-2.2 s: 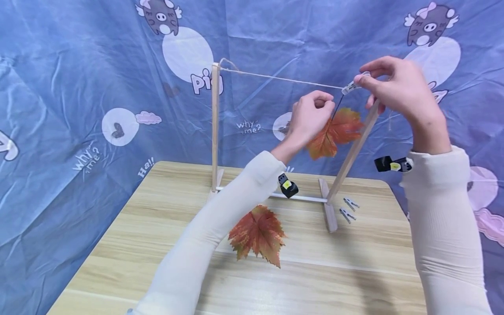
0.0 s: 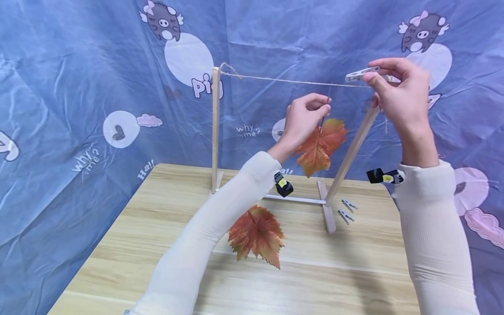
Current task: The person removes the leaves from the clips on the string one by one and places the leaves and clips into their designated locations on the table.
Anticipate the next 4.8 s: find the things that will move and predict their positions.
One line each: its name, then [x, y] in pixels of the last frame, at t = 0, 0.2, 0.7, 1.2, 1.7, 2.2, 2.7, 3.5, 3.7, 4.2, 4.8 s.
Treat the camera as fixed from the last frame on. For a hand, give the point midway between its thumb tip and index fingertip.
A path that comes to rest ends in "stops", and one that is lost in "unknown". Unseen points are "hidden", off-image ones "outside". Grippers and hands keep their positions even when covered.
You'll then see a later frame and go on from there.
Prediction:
orange maple leaf: [320, 144] [316, 144] [304, 148] [294, 153] [284, 162] [280, 174] [276, 188] [273, 214] [272, 219] [272, 230] [269, 239]
pale blue-gray clothespin: [361, 74] [362, 77] [360, 96] [355, 120] [352, 142] [354, 154] [354, 167] [355, 187] [355, 192] [359, 204] [365, 216]
left hand: [338, 101] [332, 102] [315, 107] [301, 112] [288, 122] [281, 134] [278, 147] [276, 174] [277, 180] [278, 193] [271, 204]
right hand: [373, 67] [373, 72] [371, 91] [367, 117] [364, 141] [363, 153] [360, 169] [362, 189] [363, 192] [365, 205] [370, 218]

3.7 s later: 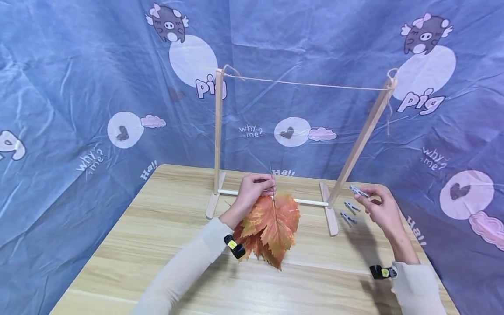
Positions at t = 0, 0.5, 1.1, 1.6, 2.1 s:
orange maple leaf: [275, 220] [274, 231] [272, 239] stops
pale blue-gray clothespin: [358, 192] [362, 204] [367, 217] [367, 219] [367, 221]
left hand: [280, 181] [281, 194] [274, 205] [271, 210] [269, 210]
right hand: [366, 193] [368, 206] [373, 219] [376, 224] [377, 223]

